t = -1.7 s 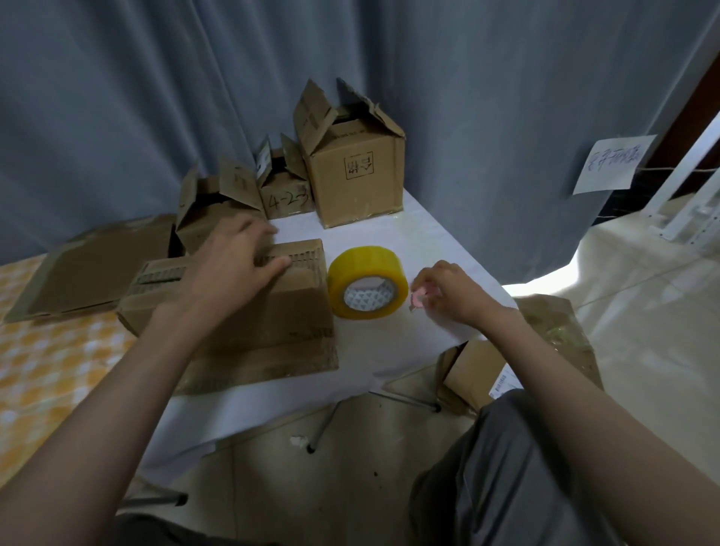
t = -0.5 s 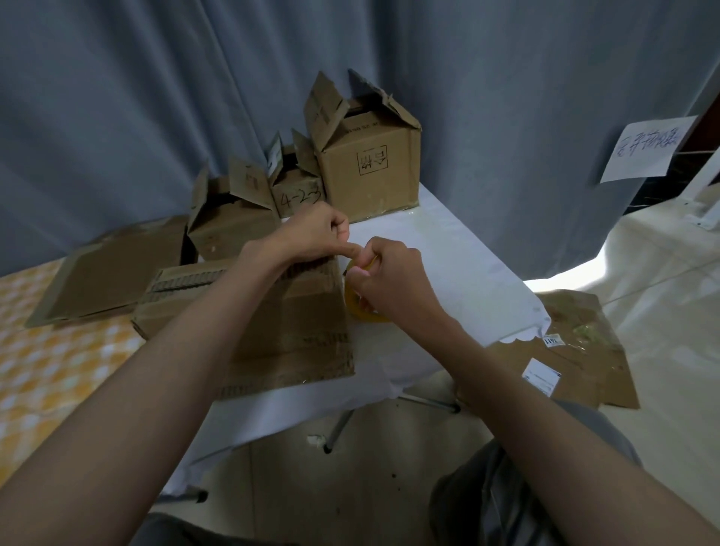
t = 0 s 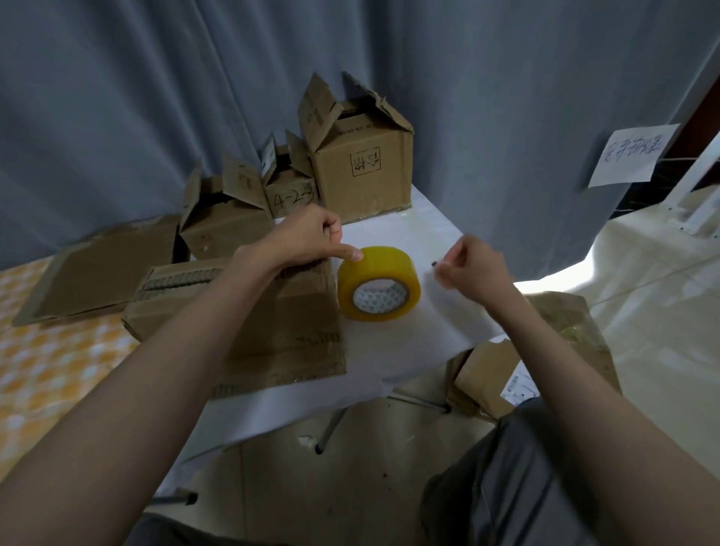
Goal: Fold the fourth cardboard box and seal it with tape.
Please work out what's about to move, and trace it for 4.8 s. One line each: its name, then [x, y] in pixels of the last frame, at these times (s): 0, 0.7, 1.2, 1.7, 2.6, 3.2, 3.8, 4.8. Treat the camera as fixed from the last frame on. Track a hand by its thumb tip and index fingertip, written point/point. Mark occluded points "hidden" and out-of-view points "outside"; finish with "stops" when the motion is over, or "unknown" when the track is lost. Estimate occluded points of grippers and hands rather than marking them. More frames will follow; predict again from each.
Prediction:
long brown cardboard box: [250, 326] [245, 323] [242, 324] [241, 319] [237, 328] [231, 337] [238, 336] [238, 336]
yellow tape roll: [378, 284] [377, 285] [400, 271] [403, 263] [399, 277] [394, 281] [411, 299] [386, 316]
small pink cutter: [440, 268] [426, 283] stops
left hand: [362, 257]/[335, 247] [356, 256]/[328, 244] [326, 256]/[326, 248] [350, 249]/[337, 240] [299, 236]/[274, 208] [259, 263]/[233, 237] [370, 248]/[380, 261] [348, 232]/[340, 238]
right hand: [440, 264]/[450, 263] [346, 257]/[336, 264] [354, 266]/[352, 266] [384, 215]/[376, 221] [384, 227]/[380, 229] [375, 233]/[370, 237] [390, 239]/[386, 230] [385, 291]/[391, 307]

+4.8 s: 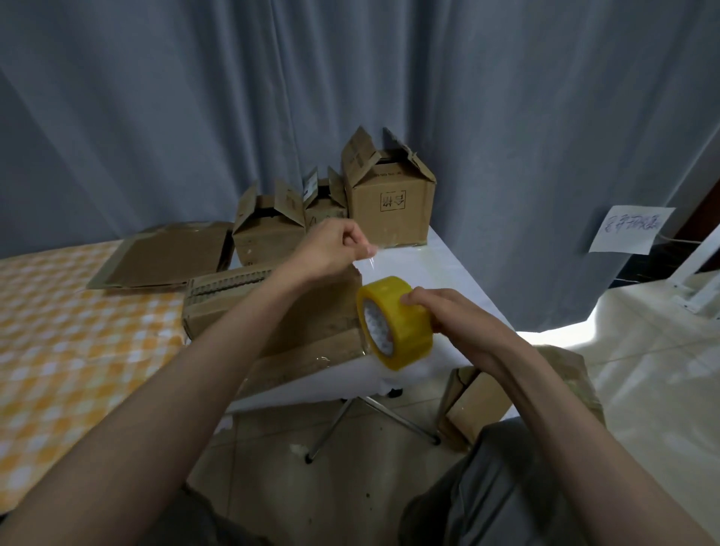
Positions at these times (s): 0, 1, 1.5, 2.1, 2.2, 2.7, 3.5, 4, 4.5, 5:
long brown cardboard box: [276, 324] [276, 324] [281, 310] [282, 293] [282, 292] [280, 295] [276, 295] stops
yellow tape roll: [395, 322] [385, 315] [378, 323] [372, 312] [373, 314] [373, 316] [370, 316] [369, 316] [370, 317] [376, 323]
small pink cutter: [430, 294] [430, 294] [430, 294] [430, 294] [430, 294] [432, 308] [366, 272] [412, 307] [419, 321] [419, 321]
left hand: [375, 248]/[368, 251] [340, 228]/[336, 229] [339, 226]/[332, 204] [363, 269]/[351, 252] [370, 277]/[353, 249] [378, 294]/[352, 249] stops
right hand: [398, 294]/[401, 307] [373, 273]/[377, 291] [370, 294]/[375, 306] [366, 293]/[367, 298] [375, 294]/[371, 298] [439, 311]/[432, 307] [367, 278]/[359, 272] [404, 311]/[415, 305] [363, 283]/[360, 284] [366, 289]/[375, 290]

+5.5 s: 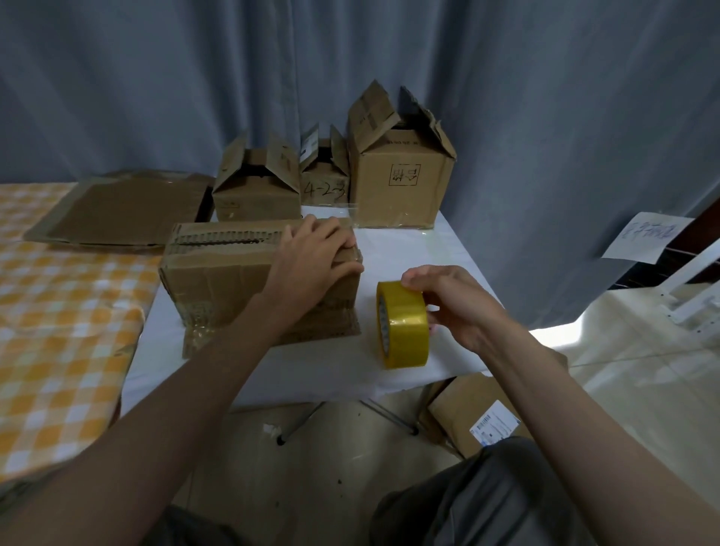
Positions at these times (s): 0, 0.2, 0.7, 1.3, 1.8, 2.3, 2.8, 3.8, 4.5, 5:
yellow tape roll: [402, 324] [401, 314] [409, 328] [419, 332] [424, 310] [399, 260] [405, 265] stops
left hand: [365, 260]/[349, 243] [370, 273]/[350, 226] [400, 285]/[402, 286] [394, 269]/[406, 274] [407, 261]/[398, 244] [355, 255]/[358, 236] [335, 269]/[346, 251] [331, 278]/[342, 255] stops
right hand: [405, 283]/[400, 286] [409, 277]/[405, 278] [408, 274]/[408, 277] [415, 291]/[423, 278] [416, 284]/[425, 277] [394, 280]/[390, 258] [334, 219]/[328, 215] [344, 235]/[338, 233] [352, 228]/[345, 243] [348, 254]/[346, 245]

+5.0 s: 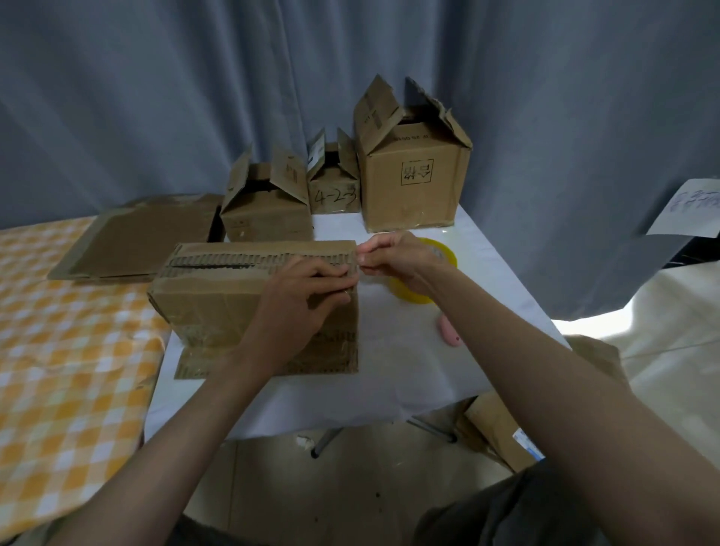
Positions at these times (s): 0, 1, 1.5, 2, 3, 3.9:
long brown cardboard box: [257, 304] [261, 305] [249, 299] [247, 299] [249, 300] [242, 305]
left hand: [345, 296]/[352, 270] [365, 297]/[353, 293] [342, 272]/[335, 263] [339, 293]/[328, 266] [325, 306]/[330, 259] [320, 300]/[320, 272]
right hand: [361, 265]/[357, 256] [354, 241]/[356, 237] [350, 250]/[344, 240] [343, 253]/[337, 241] [343, 236]/[328, 251] [326, 272]/[342, 250]

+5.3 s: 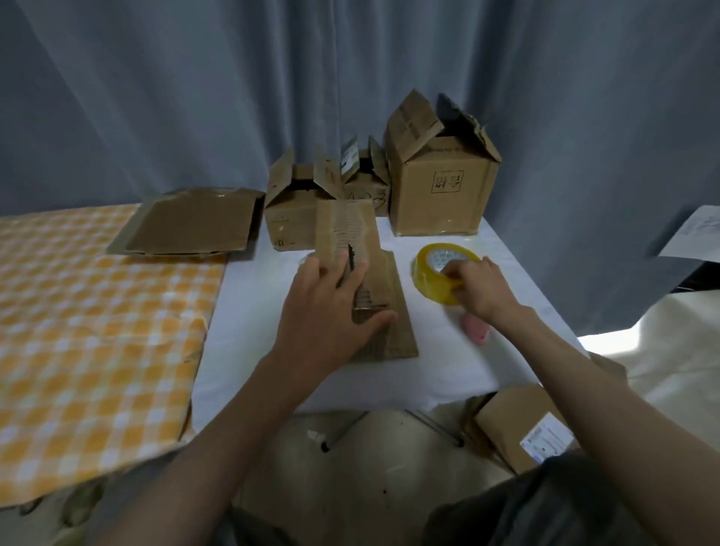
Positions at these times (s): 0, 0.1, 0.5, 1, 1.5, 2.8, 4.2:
yellow tape roll: [443, 272] [446, 268] [481, 292] [516, 351] [485, 353] [453, 325] [438, 314]
left hand: [394, 308]/[358, 262] [395, 305]/[359, 257] [439, 268]/[446, 235] [448, 268]/[455, 268] [373, 282]/[368, 284] [319, 301]/[316, 317] [409, 272]/[388, 241]
right hand: [463, 289]/[446, 274] [475, 288]/[454, 271] [500, 307]/[478, 278] [514, 312]/[500, 321] [489, 293]/[464, 305] [394, 296]/[434, 294] [409, 266]/[411, 286]

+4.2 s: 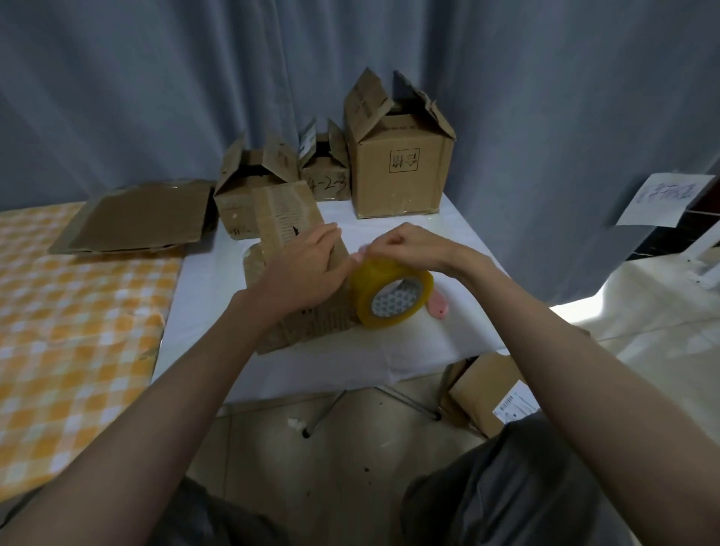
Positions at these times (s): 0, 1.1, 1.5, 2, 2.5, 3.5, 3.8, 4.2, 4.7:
yellow tape roll: [390, 290] [387, 289] [393, 283] [393, 290] [393, 294] [433, 259] [427, 267] [424, 299] [430, 304]
small pink cutter: [436, 304] [392, 293] [367, 309] [448, 286] [436, 314] stops
left hand: [360, 251]/[341, 222] [378, 269]/[324, 227] [377, 268]/[325, 222] [376, 268]/[321, 221] [368, 264]/[327, 221] [354, 265]/[330, 223] [364, 278]/[334, 226] [407, 252]/[402, 244] [405, 248]/[410, 252]
right hand: [362, 245]/[367, 266] [385, 281]/[389, 280] [366, 303]/[361, 304] [450, 290]/[453, 291] [359, 260]/[353, 271] [396, 251]/[391, 260] [397, 230]/[393, 236] [406, 234]/[406, 240] [412, 271]/[423, 237]

